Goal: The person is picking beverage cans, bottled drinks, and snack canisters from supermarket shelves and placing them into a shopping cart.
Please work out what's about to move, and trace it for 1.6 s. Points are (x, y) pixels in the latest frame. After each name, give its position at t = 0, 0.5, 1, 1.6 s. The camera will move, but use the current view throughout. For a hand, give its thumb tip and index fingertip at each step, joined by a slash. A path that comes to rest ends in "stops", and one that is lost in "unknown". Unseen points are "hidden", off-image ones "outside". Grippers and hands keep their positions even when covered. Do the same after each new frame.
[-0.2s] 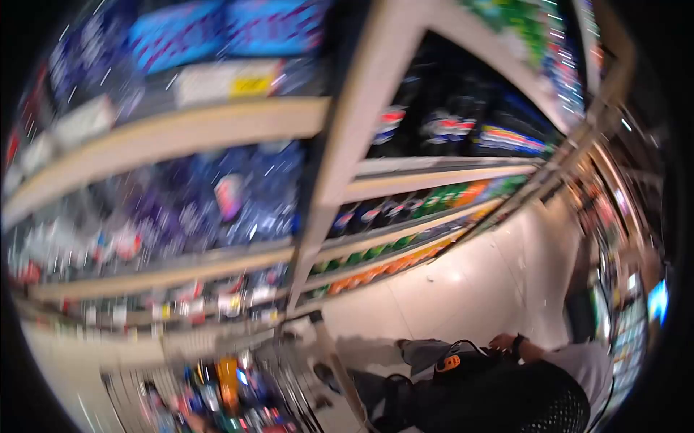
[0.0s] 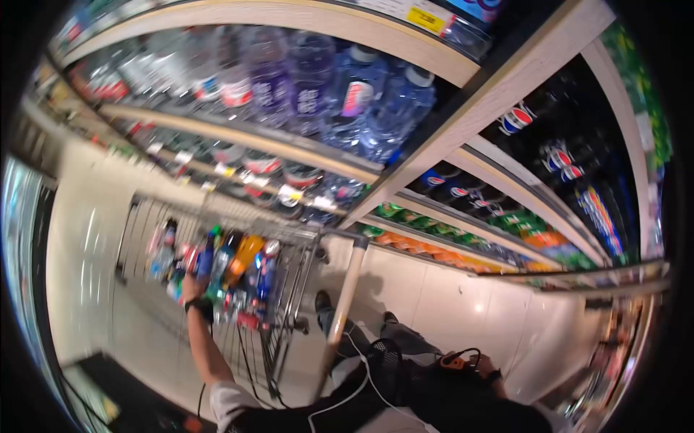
blue peach Pepsi bottle: (204, 261) (517, 352) (612, 324) (640, 319)
left hand: (200, 292)/(189, 287) (507, 391)/(500, 370) (598, 349)/(594, 333) (619, 344)/(618, 322)
right hand: (474, 357)/(472, 357) (551, 324)/(550, 310) (623, 323)/(623, 307) unknown

